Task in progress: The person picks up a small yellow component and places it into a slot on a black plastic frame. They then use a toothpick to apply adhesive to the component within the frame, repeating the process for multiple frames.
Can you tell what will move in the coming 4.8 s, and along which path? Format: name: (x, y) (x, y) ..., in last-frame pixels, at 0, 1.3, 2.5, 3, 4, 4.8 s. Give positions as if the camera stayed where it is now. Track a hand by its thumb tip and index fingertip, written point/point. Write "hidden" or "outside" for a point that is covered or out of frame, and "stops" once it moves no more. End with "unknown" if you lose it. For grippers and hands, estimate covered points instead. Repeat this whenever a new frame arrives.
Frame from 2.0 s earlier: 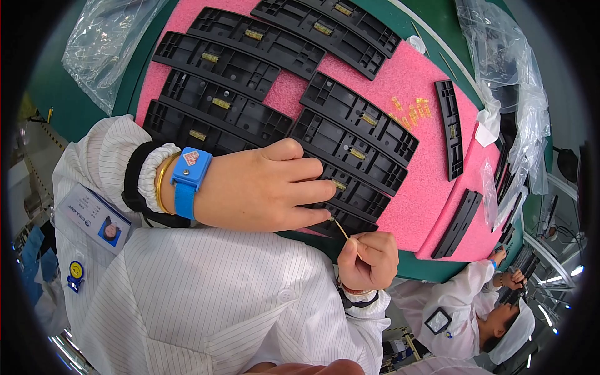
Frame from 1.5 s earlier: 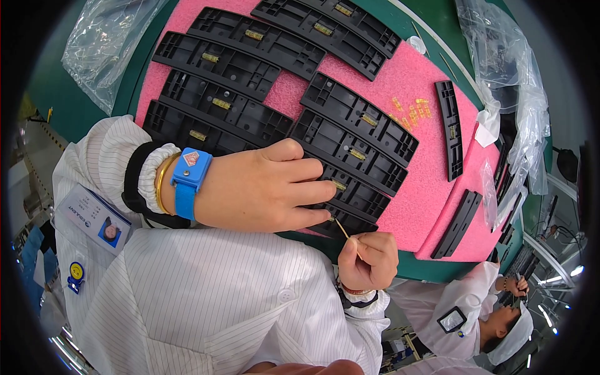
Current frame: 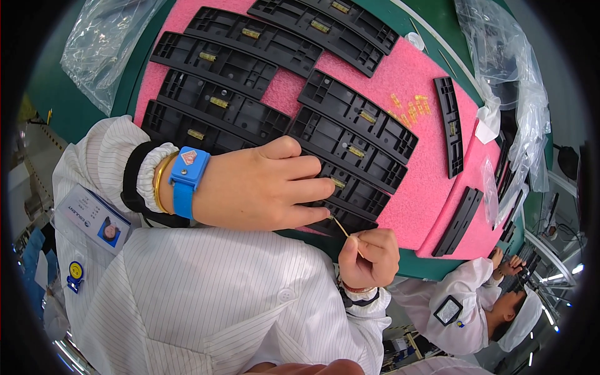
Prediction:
wooden toothpick: (344, 232) (340, 232) (348, 230) (348, 230) (351, 231) (494, 126)
right hand: (343, 233)/(354, 244) (338, 235)/(351, 245) (348, 230)/(359, 241) (349, 229)/(360, 240) (356, 231)/(367, 241) (502, 127)/(493, 128)

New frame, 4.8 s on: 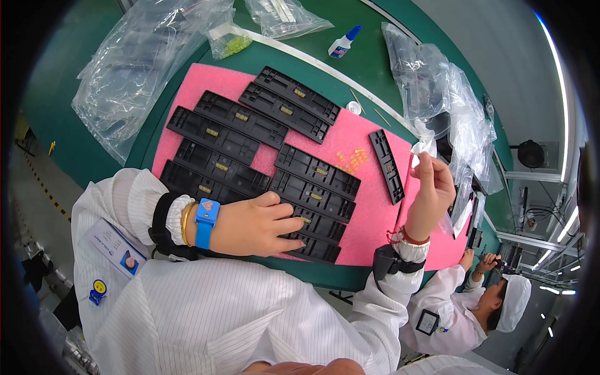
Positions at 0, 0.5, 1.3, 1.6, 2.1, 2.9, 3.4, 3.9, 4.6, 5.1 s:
wooden toothpick: (417, 156) (366, 106) (362, 107) (363, 108) (379, 114) hidden hidden hidden (382, 118) (382, 118)
black plastic frame: (302, 246) (302, 246) (302, 246) (302, 246) (302, 246) (297, 242) (301, 233) (305, 246) (341, 255) (342, 247)
black plastic frame: (306, 221) (306, 221) (306, 221) (306, 221) (306, 221) (304, 218) (302, 205) (302, 219) (319, 244) (319, 246)
black plastic frame: (314, 197) (314, 197) (314, 197) (314, 197) (314, 197) (314, 197) (311, 185) (310, 195) (309, 223) (303, 225)
black plastic frame: (320, 171) (320, 171) (320, 171) (320, 171) (320, 171) (324, 177) (321, 166) (319, 175) (300, 203) (285, 204)
left hand: (277, 251)/(298, 244) (278, 253)/(301, 245) (282, 254)/(307, 244) (282, 253)/(308, 242) (281, 255)/(306, 242) (278, 235)/(328, 179) (282, 220)/(319, 153) (288, 224)/(305, 177) (262, 253)/(287, 215) (260, 240)/(317, 248)
right hand: (423, 154)/(418, 157) (371, 105)/(375, 111) (367, 103)/(372, 107) (369, 107)/(374, 109) (387, 126)/(391, 124) (313, 257)/(326, 249) (324, 250)/(331, 243) (322, 255)/(329, 250) (357, 251)/(360, 233) (343, 242)/(357, 221)

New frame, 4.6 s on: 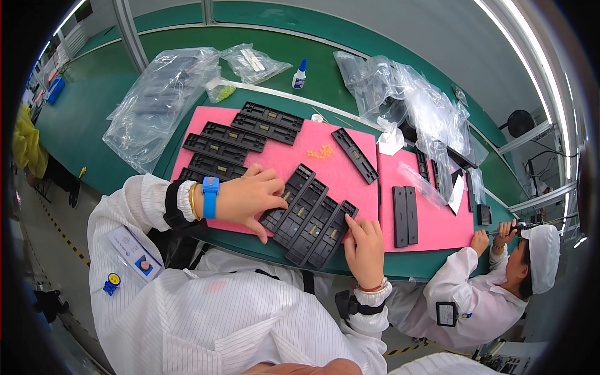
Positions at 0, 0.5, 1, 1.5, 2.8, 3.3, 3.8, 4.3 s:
wooden toothpick: (344, 121) (344, 121) (344, 121) (344, 121) (344, 121) (344, 121) (344, 121) (332, 127)
black plastic frame: (333, 234) (332, 226) (332, 227) (333, 225) (329, 177) (320, 167) stops
black plastic frame: (313, 230) (312, 230) (312, 234) (315, 231) (318, 193) (313, 184) stops
black plastic frame: (289, 196) (277, 197) (275, 198) (275, 200) (290, 224) (290, 220) (285, 219) (285, 219)
left hand: (264, 242)/(281, 208) (261, 231)/(308, 227) (294, 213)/(333, 223) (259, 227)/(325, 217) (292, 245)/(332, 183) (283, 236)/(320, 168) (278, 236)/(310, 168) (282, 239)/(313, 172)
right hand: (351, 234)/(349, 217) (334, 226)/(342, 205) (304, 285)/(333, 235) (316, 272)/(337, 234) (346, 225)/(364, 201) (370, 191)/(382, 169) (351, 130)/(354, 120) (334, 130)/(339, 126)

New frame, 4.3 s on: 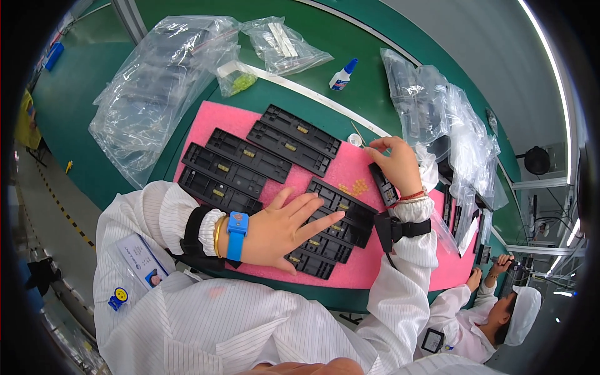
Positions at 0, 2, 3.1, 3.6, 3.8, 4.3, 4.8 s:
wooden toothpick: (367, 146) (362, 141) (361, 136) (381, 151) (400, 192) (339, 285) (315, 279)
left hand: (290, 271)/(340, 214) (291, 272)/(340, 216) (290, 270)/(331, 220) (290, 269)/(330, 220) (287, 267)/(328, 219) (285, 265)/(327, 222) (281, 266)/(301, 246)
right hand: (369, 152)/(375, 147) (364, 144)/(366, 142) (363, 136)/(369, 138) (385, 151)/(386, 157) (406, 196)/(402, 201) (336, 282)/(345, 294) (311, 276)/(319, 284)

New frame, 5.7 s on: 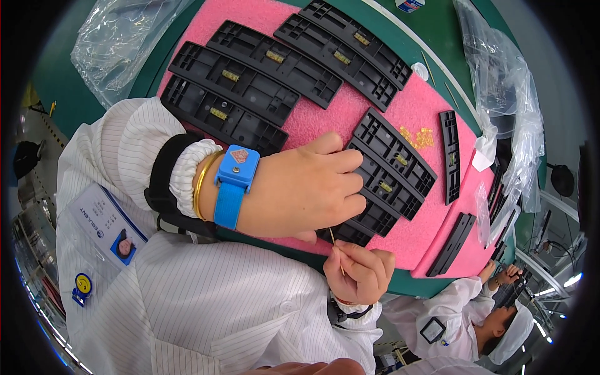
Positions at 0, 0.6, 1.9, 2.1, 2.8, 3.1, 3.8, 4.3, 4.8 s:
left hand: (308, 228)/(330, 208) (317, 217)/(330, 207) unknown

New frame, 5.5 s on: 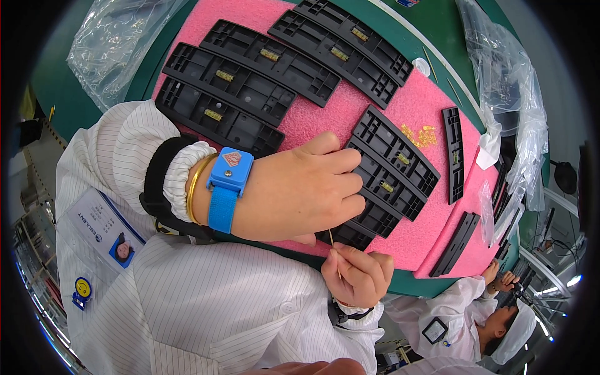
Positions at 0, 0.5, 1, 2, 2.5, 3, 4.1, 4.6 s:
wooden toothpick: (333, 247) (332, 247) (332, 248) (331, 248) (331, 249) (334, 247) (378, 240) (369, 234)
left hand: (319, 218)/(327, 207) (307, 230)/(330, 208) stops
right hand: (329, 247)/(336, 261) (327, 247)/(335, 261) (328, 247)/(335, 260) (328, 247)/(336, 261) (327, 248)/(335, 262) (328, 246)/(337, 260) (381, 245)/(383, 253) (364, 233)/(375, 242)

